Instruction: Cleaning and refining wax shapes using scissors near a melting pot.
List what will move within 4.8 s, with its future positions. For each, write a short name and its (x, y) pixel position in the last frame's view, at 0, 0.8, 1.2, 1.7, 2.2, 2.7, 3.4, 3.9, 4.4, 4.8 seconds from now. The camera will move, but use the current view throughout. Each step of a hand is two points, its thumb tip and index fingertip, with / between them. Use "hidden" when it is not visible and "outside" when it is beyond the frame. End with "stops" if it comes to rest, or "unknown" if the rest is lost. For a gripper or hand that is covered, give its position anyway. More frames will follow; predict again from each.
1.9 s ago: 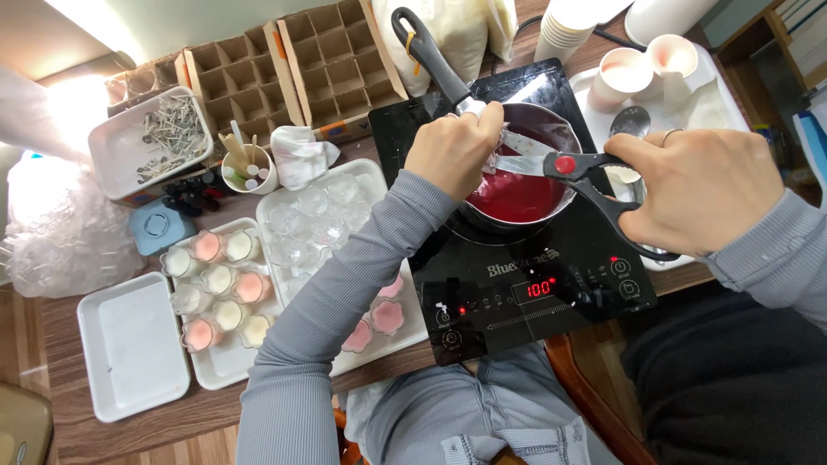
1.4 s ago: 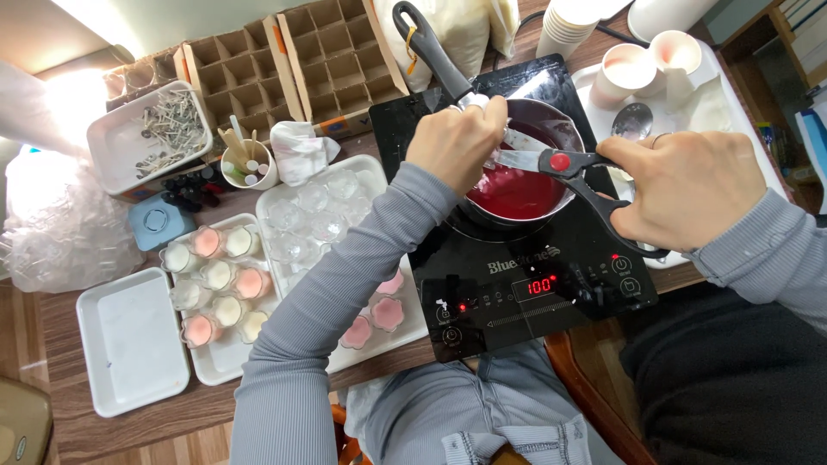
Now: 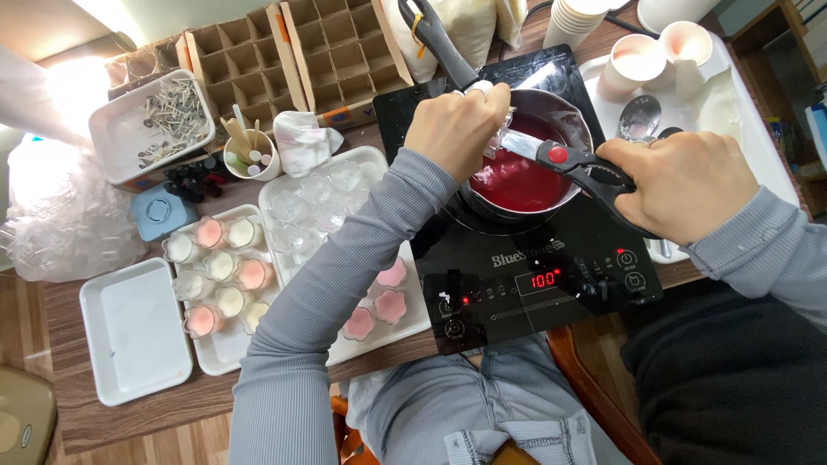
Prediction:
black-handled scissors with red pivot: (558, 155) (567, 153) (581, 160) (575, 164) (571, 162) (567, 156) (562, 162) (563, 156) (568, 161) (575, 169)
left hand: (480, 126)/(482, 108) (484, 126)/(486, 103) (473, 111)/(478, 96) (494, 112)/(491, 91) (490, 106)/(494, 92) (483, 111)/(493, 94) (502, 116)/(498, 108) (500, 100)/(493, 96) (492, 115)/(493, 90) (483, 116)/(484, 98)
right hand: (618, 190)/(610, 160) (625, 187)/(623, 155) (601, 222)/(622, 192) (591, 213)/(601, 211) (585, 206)/(599, 214) (583, 201)/(608, 212) (579, 211)/(603, 223) (583, 210)/(599, 209) (584, 206)/(593, 214) (591, 226)/(612, 205)

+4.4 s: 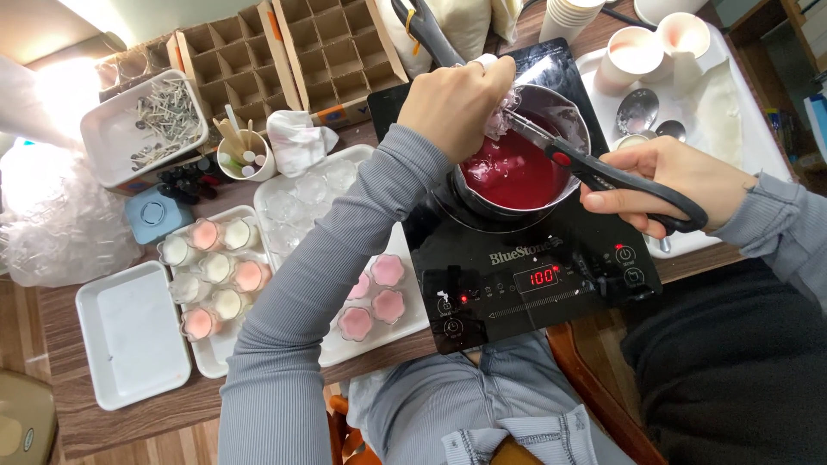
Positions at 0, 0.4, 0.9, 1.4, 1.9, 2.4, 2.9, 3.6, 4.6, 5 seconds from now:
clear flower-shaped cup with wax remnants: (503, 114) (496, 116) (494, 119) (498, 121) (497, 116) (498, 117) (502, 119) (511, 114) (525, 116) (520, 116)
left hand: (486, 108)/(486, 83) (476, 109)/(477, 91) (478, 116)/(478, 95) (483, 123)/(478, 100) (480, 121)/(476, 92) (468, 127)/(477, 92) (478, 126)/(480, 96) (490, 120)/(486, 86) (512, 104)/(506, 86) (513, 101)/(503, 82)
right hand: (580, 201)/(590, 208) (587, 220)/(609, 199) (610, 188)/(633, 145) (625, 175)/(624, 140) (582, 189)/(601, 136) (573, 208)/(598, 146) (570, 220)/(588, 162) (574, 210)/(571, 202) (604, 187)/(586, 209) (612, 183)/(599, 206)

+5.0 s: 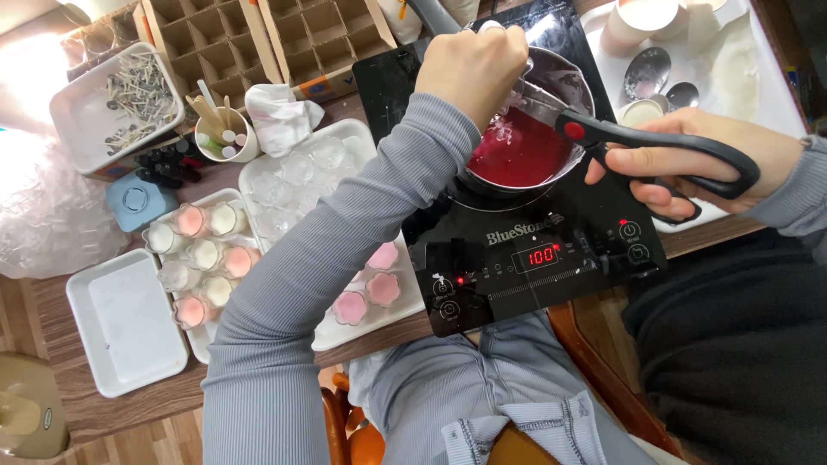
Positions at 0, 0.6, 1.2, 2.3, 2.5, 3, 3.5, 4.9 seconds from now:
black-handled scissors with red pivot: (574, 129) (590, 138) (591, 147) (596, 139) (604, 134) (590, 131) (579, 128) (549, 109)
clear flower-shaped cup with wax remnants: (516, 85) (489, 81) (474, 91) (471, 100) (471, 100) (481, 108) (491, 106) (485, 89)
left hand: (508, 69)/(496, 48) (456, 67)/(470, 42) (481, 131)/(455, 58) (470, 133)/(461, 60) (474, 137)/(472, 62) (469, 102)/(484, 66) (488, 76)/(481, 66) (450, 81)/(464, 59)
right hand: (616, 159)/(601, 184) (623, 174)/(615, 189) (611, 199)/(647, 148) (614, 186)/(614, 195) (610, 200)/(638, 152) (657, 177)/(657, 112) (671, 157)/(652, 118) (632, 142)/(609, 99)

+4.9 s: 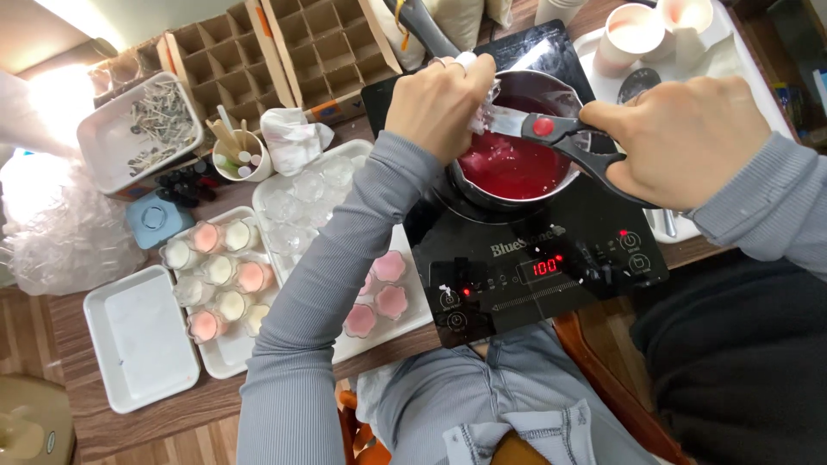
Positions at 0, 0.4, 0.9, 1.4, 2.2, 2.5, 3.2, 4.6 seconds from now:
black-handled scissors with red pivot: (544, 127) (556, 152) (573, 154) (589, 136) (591, 142) (609, 134) (576, 133) (591, 159)
clear flower-shaped cup with wax remnants: (485, 108) (491, 114) (501, 122) (495, 105) (466, 107) (465, 115) (472, 107) (424, 134)
left hand: (452, 102)/(465, 82) (485, 103)/(474, 89) (499, 89)/(493, 83) (476, 97)/(489, 58) (469, 137)/(449, 67) (467, 136)/(466, 80) (475, 128)/(467, 77) (464, 156)/(413, 113)
right hand: (623, 155)/(599, 117) (571, 202)/(593, 176) (595, 202)/(615, 181) (619, 185)/(643, 133) (650, 141)/(644, 105) (667, 165)/(662, 114) (644, 176)/(641, 135) (657, 193)/(646, 154)

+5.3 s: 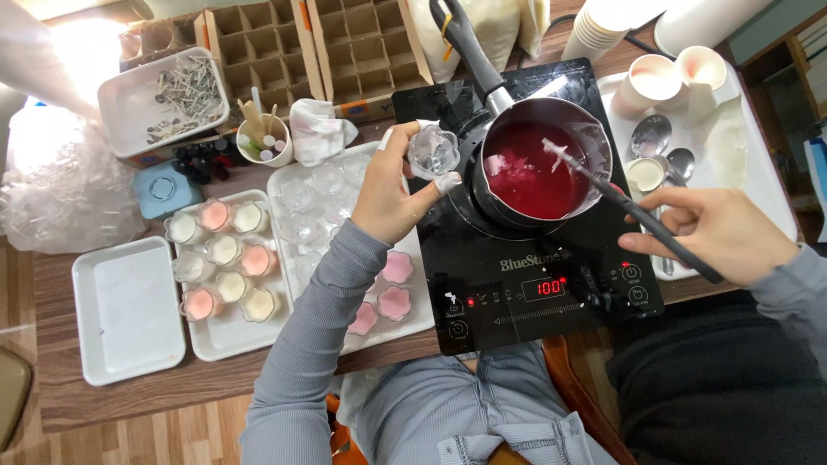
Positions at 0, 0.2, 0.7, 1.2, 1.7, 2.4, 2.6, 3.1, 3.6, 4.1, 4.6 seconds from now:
black-handled scissors with red pivot: (610, 190) (607, 201) (624, 193) (617, 181) (600, 181) (612, 191) (619, 185) (583, 178) (580, 182) (594, 181) (603, 193)
clear flower-shaped cup with wax remnants: (433, 152) (440, 158) (435, 162) (463, 165) (506, 147) (503, 148) (506, 147) (526, 147) (525, 148) (536, 130) (536, 119)
left hand: (457, 180)/(432, 128) (464, 188)/(441, 136) (458, 190)/(431, 139) (486, 195)/(460, 139) (524, 174)/(500, 118) (493, 170)/(508, 111) (492, 171)/(503, 119) (505, 172)/(524, 118) (502, 162)/(533, 120) (530, 140)/(548, 106) (524, 130)/(540, 97)
right hand: (620, 248)/(636, 228) (617, 255)/(641, 223) (632, 241)/(660, 200) (625, 239)/(652, 201) (599, 233)/(603, 215) (632, 232)/(655, 202) (632, 229)/(654, 199) (594, 227)/(619, 199) (595, 229)/(620, 206) (615, 231)/(645, 201) (623, 243)/(651, 210)

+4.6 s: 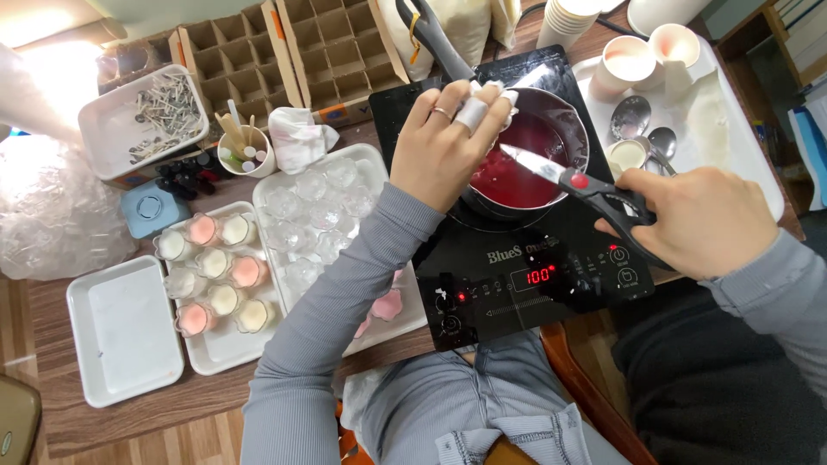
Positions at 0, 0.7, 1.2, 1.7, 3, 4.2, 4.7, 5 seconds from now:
black-handled scissors with red pivot: (578, 182) (593, 166) (513, 184) (413, 234) (415, 240) (403, 247) (488, 205) (552, 152)
clear flower-shaped cup with wax remnants: (501, 114) (465, 146) (420, 162) (324, 236) (329, 239) (329, 239) hidden hidden
flower-shaped cup of pink wax: (381, 266) (381, 266) (381, 266) (381, 266) (381, 266) (337, 262) (373, 207) (440, 125)
left hand: (492, 125)/(503, 91) (473, 171)/(456, 114) (443, 184)/(418, 133) (359, 246)/(329, 208) (375, 270)/(338, 253) (362, 276)/(323, 259) (396, 223)/(374, 185) (446, 123)/(441, 96)
right hand: (600, 230)/(626, 196) (603, 219)/(632, 182) (533, 235)/(549, 190) (438, 272)/(451, 237) (428, 281)/(442, 251) (414, 286)/(421, 252) (499, 246)/(505, 205) (596, 189)/(591, 143)

